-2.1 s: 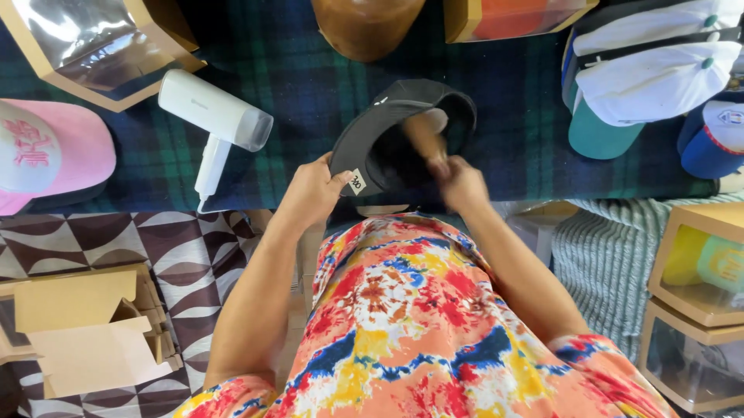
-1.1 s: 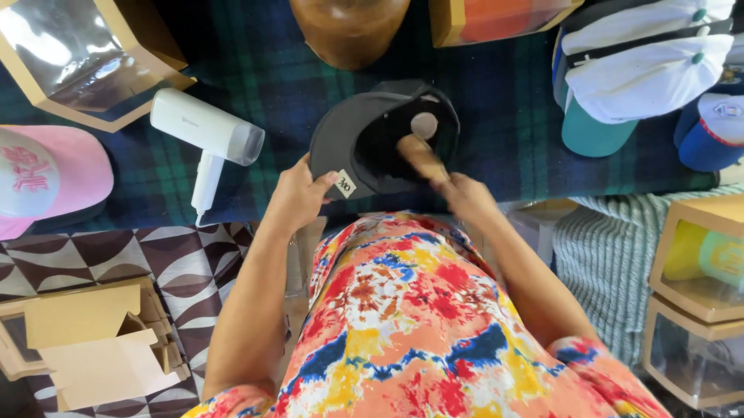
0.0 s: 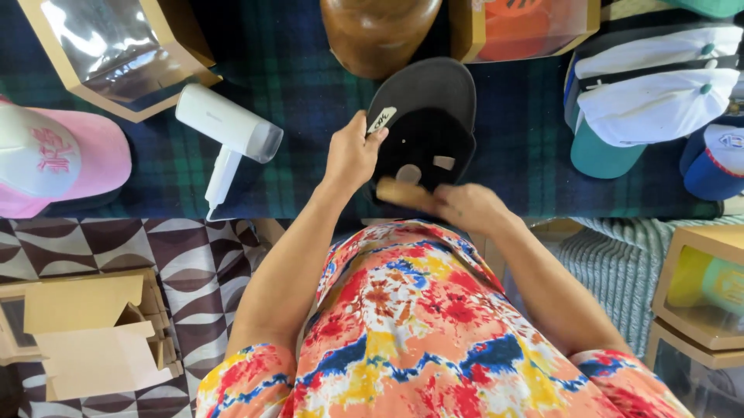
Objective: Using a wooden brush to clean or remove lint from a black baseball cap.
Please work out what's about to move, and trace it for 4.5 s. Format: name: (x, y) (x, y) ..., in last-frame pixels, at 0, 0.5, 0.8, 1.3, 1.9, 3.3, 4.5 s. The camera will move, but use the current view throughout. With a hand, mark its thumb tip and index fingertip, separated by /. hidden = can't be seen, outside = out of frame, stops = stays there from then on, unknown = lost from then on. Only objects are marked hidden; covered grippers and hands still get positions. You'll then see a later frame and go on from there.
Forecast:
black baseball cap: (423, 130) (426, 130) (433, 135) (440, 134) (439, 136) (438, 146) (434, 141)
wooden brush: (412, 197) (400, 195) (406, 203) (436, 148) (400, 189) (450, 153) (416, 157)
left hand: (383, 128)/(371, 114) (392, 124)/(382, 115) (403, 124)/(394, 119) (422, 122)/(410, 122) (420, 125)/(410, 121) (423, 131)/(409, 129) (404, 130)/(389, 130)
right hand: (428, 200)/(436, 197) (411, 197)/(425, 195) (430, 197)/(446, 194) (436, 180)/(455, 182) (408, 202)/(424, 197) (437, 186)/(455, 189) (421, 180)/(435, 180)

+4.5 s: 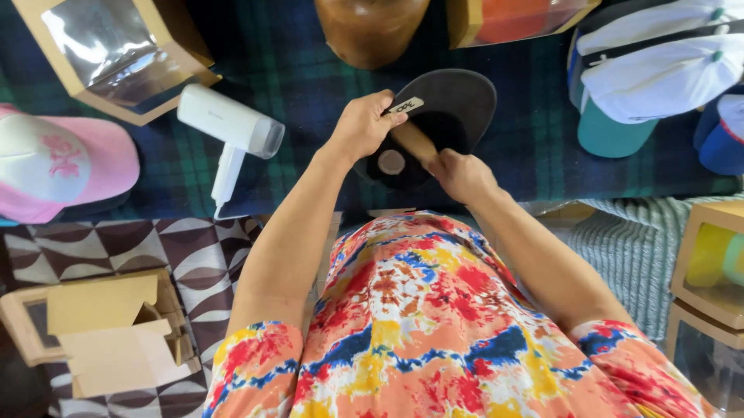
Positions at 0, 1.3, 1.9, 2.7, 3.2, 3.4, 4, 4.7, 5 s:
black baseball cap: (435, 125) (434, 125) (434, 129) (402, 119) (415, 124) (421, 145) stops
wooden brush: (417, 144) (415, 173) (403, 194) (443, 122) (383, 150) (444, 132) (439, 143) (460, 142) (450, 148)
left hand: (403, 115)/(388, 117) (413, 118)/(399, 119) (397, 115)/(384, 121) (363, 149)/(354, 140) (386, 179)/(379, 174) (386, 191)/(382, 188) (392, 194)/(390, 193) (391, 194)/(385, 193) (386, 191)/(380, 190)
right hand: (423, 167)/(438, 166) (433, 191)/(446, 188) (425, 204)/(440, 204) (459, 156)/(463, 134) (412, 173)/(406, 151) (451, 164)/(445, 146) (450, 169)/(444, 153) (456, 166)/(459, 156) (460, 176)/(455, 162)

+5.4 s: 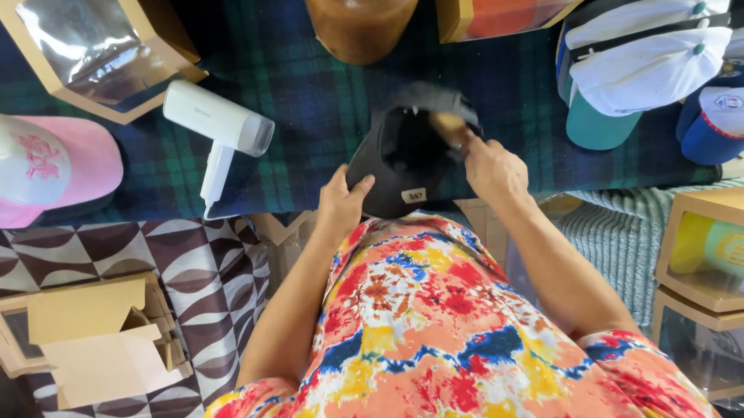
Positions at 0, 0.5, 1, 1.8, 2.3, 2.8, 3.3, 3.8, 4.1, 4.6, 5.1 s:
black baseball cap: (409, 149) (399, 135) (400, 135) (404, 141) (396, 137) (395, 140) (396, 108) (399, 102) (416, 110) (405, 109) (430, 126)
wooden brush: (453, 130) (405, 148) (440, 113) (414, 154) (443, 146) (424, 146) (431, 131) (465, 123) (410, 132) (426, 186) (416, 132)
left hand: (371, 178)/(363, 176) (349, 139)/(335, 111) (369, 169)/(353, 152) (370, 170)/(361, 146) (356, 162)/(346, 150) (355, 165)/(344, 145) (350, 102)/(339, 72) (367, 135)/(360, 128) (384, 113)/(374, 97) (366, 90)/(354, 84) (357, 141)/(353, 135)
right hand: (462, 159)/(463, 149) (425, 164)/(436, 162) (442, 150)/(455, 152) (426, 173)/(442, 174) (452, 177)/(467, 181) (435, 168)/(453, 173) (451, 153)/(469, 162) (472, 162)/(477, 165) (422, 156)/(439, 159) (461, 188)/(461, 186) (434, 163)/(433, 163)

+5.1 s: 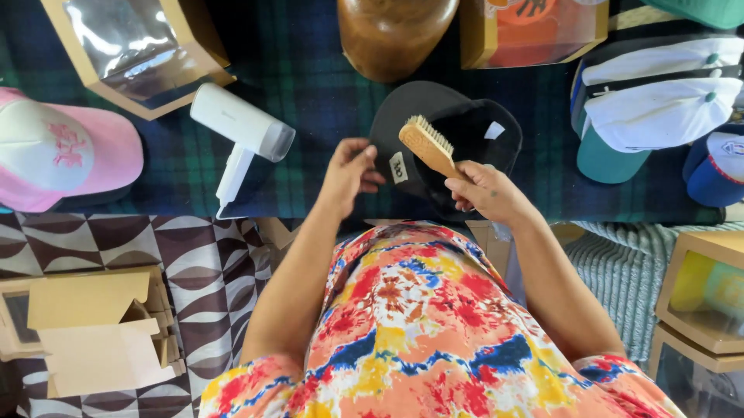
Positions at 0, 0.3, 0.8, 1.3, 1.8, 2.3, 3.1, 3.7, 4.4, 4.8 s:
black baseball cap: (446, 146) (440, 151) (442, 161) (447, 158) (435, 156) (440, 155) (434, 161) (437, 163) (400, 147) (398, 146)
wooden brush: (432, 151) (417, 196) (418, 153) (405, 172) (436, 119) (394, 184) (465, 99) (457, 112) (466, 138) (476, 146)
left hand: (374, 155)/(370, 148) (387, 178)/(387, 160) (398, 202)/(394, 189) (398, 205)/(398, 196) (400, 207)/(395, 199) (404, 209)/(401, 203) (409, 213)/(406, 206) (407, 225)/(406, 218) (372, 163)/(358, 156) (370, 159)/(361, 152)
right hand: (448, 183)/(447, 182) (434, 203)/(442, 219) (456, 142)/(449, 161) (426, 174)/(441, 187) (442, 155)/(444, 166) (418, 186)/(430, 191) (462, 147)/(452, 169) (457, 148)/(457, 164) (472, 166)/(475, 183) (480, 169)/(483, 187)

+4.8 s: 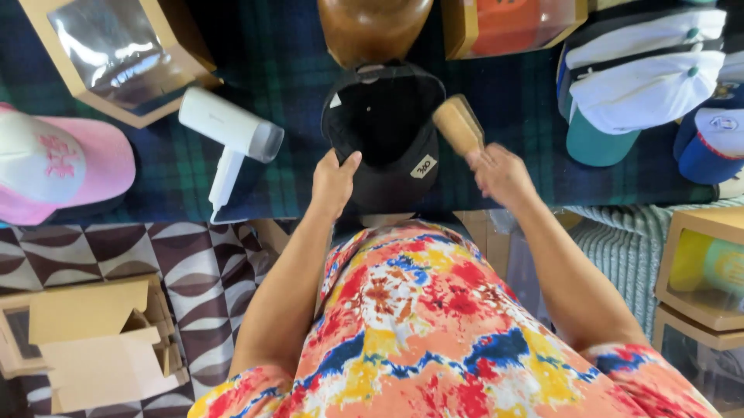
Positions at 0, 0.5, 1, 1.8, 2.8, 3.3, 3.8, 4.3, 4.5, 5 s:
black baseball cap: (384, 135) (377, 118) (379, 119) (402, 134) (392, 122) (386, 120) (410, 123) (412, 141) (410, 144) (404, 127)
wooden brush: (463, 131) (430, 160) (438, 157) (395, 169) (434, 162) (499, 130) (404, 176) (440, 136) (410, 156) (404, 167)
left hand: (357, 150)/(348, 144) (351, 133)/(341, 130) (351, 141)/(346, 142) (377, 181)/(374, 175) (356, 155)/(359, 162) (349, 150)/(352, 154) (367, 167)/(368, 164) (377, 177)/(374, 181) (372, 158)/(368, 155) (370, 167)/(362, 158)
right hand: (468, 155)/(472, 172) (448, 173)/(455, 180) (453, 176)/(463, 188) (417, 181)/(418, 165) (459, 176)/(464, 177) (495, 162)/(500, 165) (432, 188)/(437, 184) (445, 163)/(451, 157) (428, 172)/(434, 168) (424, 181)/(429, 179)

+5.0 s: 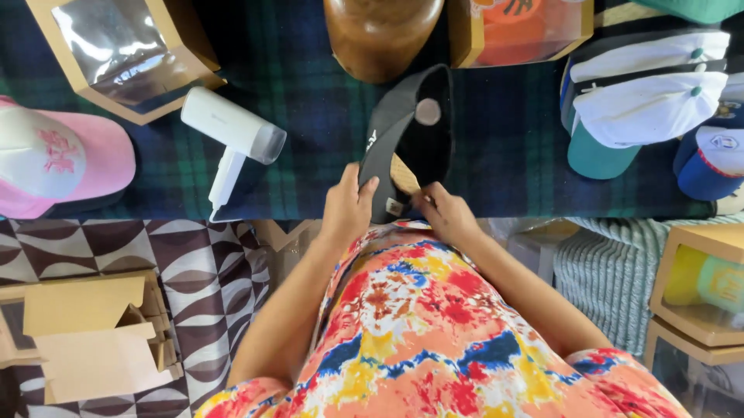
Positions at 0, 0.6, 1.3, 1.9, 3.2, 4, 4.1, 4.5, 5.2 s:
black baseball cap: (407, 142) (412, 152) (422, 142) (413, 140) (395, 116) (387, 24) (384, 10) (394, 67) (402, 144)
wooden brush: (406, 179) (410, 185) (480, 146) (436, 139) hidden hidden hidden hidden (501, 159)
left hand: (372, 180)/(365, 171) (366, 168)/(362, 157) (372, 157)/(361, 135) (377, 130)/(381, 106) (350, 213)/(351, 174) outside outside (317, 7)/(329, 4) (345, 179)/(344, 173)
right hand: (425, 194)/(430, 192) (440, 193)/(450, 192) (482, 172)/(489, 173) (445, 164)/(459, 169) (466, 87)/(463, 68) outside outside (465, 10)/(435, 22) (448, 172)/(449, 160)

